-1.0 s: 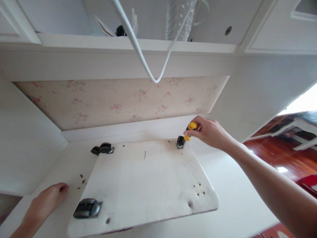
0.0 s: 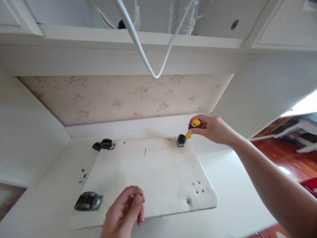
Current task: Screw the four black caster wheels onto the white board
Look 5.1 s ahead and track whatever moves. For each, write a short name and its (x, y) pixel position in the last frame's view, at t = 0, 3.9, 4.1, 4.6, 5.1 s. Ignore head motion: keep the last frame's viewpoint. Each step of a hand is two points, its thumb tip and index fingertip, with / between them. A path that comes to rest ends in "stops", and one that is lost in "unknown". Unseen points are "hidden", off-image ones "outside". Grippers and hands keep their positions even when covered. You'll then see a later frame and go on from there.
yellow and black screwdriver: (189, 134) hidden (204, 149) (194, 140) (191, 140)
small dark screw: hidden hidden (168, 139) (177, 143) (175, 145)
left hand: (143, 194)/(145, 196) (163, 169)/(166, 173) (173, 183)/(176, 192) (172, 185)/(175, 195) (170, 184)/(174, 194)

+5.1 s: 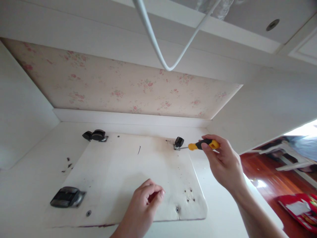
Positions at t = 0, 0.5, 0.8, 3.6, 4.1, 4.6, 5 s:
yellow and black screwdriver: (193, 146) (188, 139) (186, 138) hidden (206, 152) (194, 140) (191, 140)
small dark screw: hidden hidden hidden (138, 167) (177, 154) (177, 149) (177, 148)
left hand: (164, 190)/(166, 201) (163, 190)/(165, 202) (163, 190)/(164, 201) (139, 168)/(141, 174) (156, 188)/(157, 192) (155, 190)/(157, 195) (155, 189)/(157, 195)
right hand: (204, 145)/(205, 137) (194, 132)/(192, 128) (192, 131)/(189, 127) unknown

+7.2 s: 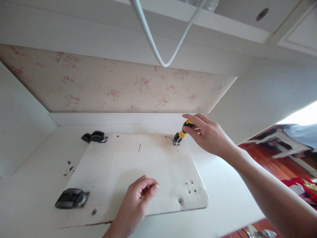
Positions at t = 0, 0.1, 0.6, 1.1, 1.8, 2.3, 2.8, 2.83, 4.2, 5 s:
right hand: (187, 127)/(183, 117) (185, 125)/(181, 115) (180, 124)/(174, 115) (180, 122)/(184, 119) (179, 124)/(181, 118) (181, 124)/(187, 120) (181, 122)/(185, 120) (181, 123)/(185, 121) (182, 127)/(186, 124) (182, 126)/(186, 122)

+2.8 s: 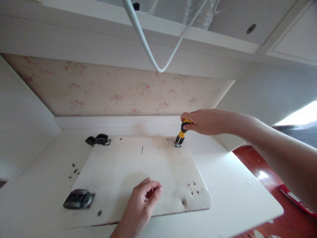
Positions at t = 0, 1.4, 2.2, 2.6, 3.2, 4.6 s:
yellow and black screwdriver: (182, 134) (183, 136) (184, 135) (182, 135) (180, 136) (185, 140)
left hand: (162, 187)/(163, 194) (162, 187)/(163, 195) (162, 187)/(164, 195) (162, 188)/(164, 195) (162, 189)/(163, 197) (166, 198)/(167, 200)
right hand: (182, 125)/(186, 124) (183, 129)/(187, 126) (183, 128)/(187, 124) (182, 130)/(185, 125) (181, 130)/(180, 124) (177, 130)/(185, 124)

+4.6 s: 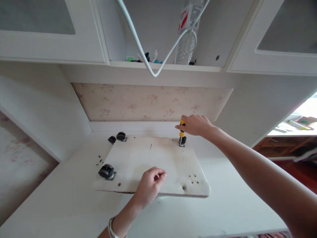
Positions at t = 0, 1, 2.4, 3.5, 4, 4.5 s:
yellow and black screwdriver: (182, 134) hidden (179, 136) hidden hidden (191, 145)
small dark screw: hidden (96, 164) hidden (151, 155) (148, 158) (165, 137)
left hand: (165, 171)/(167, 175) (93, 165)/(96, 166) (106, 162)/(108, 156) (144, 159)/(148, 156) (143, 160)/(147, 158) (148, 165)/(149, 161)

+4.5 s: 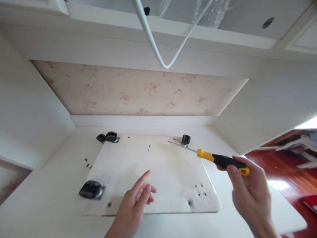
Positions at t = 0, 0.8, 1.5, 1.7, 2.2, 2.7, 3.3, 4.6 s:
yellow and black screwdriver: (205, 155) (206, 139) (187, 128) (183, 128) (182, 130) (181, 129) (184, 127) (186, 130)
small dark screw: (169, 141) (184, 136) (180, 141) (179, 141) hidden hidden hidden hidden
left hand: (148, 184)/(149, 172) (147, 185)/(151, 182) (149, 188)/(152, 185) (150, 189)/(153, 186) (149, 189)/(153, 187) (149, 189)/(152, 188) stops
right hand: (227, 169)/(232, 158) (220, 141)/(225, 135) (188, 118)/(189, 117) (183, 117)/(185, 118) (182, 119)/(185, 119) (178, 120)/(179, 117) (180, 120)/(184, 115) (187, 124)/(187, 119)

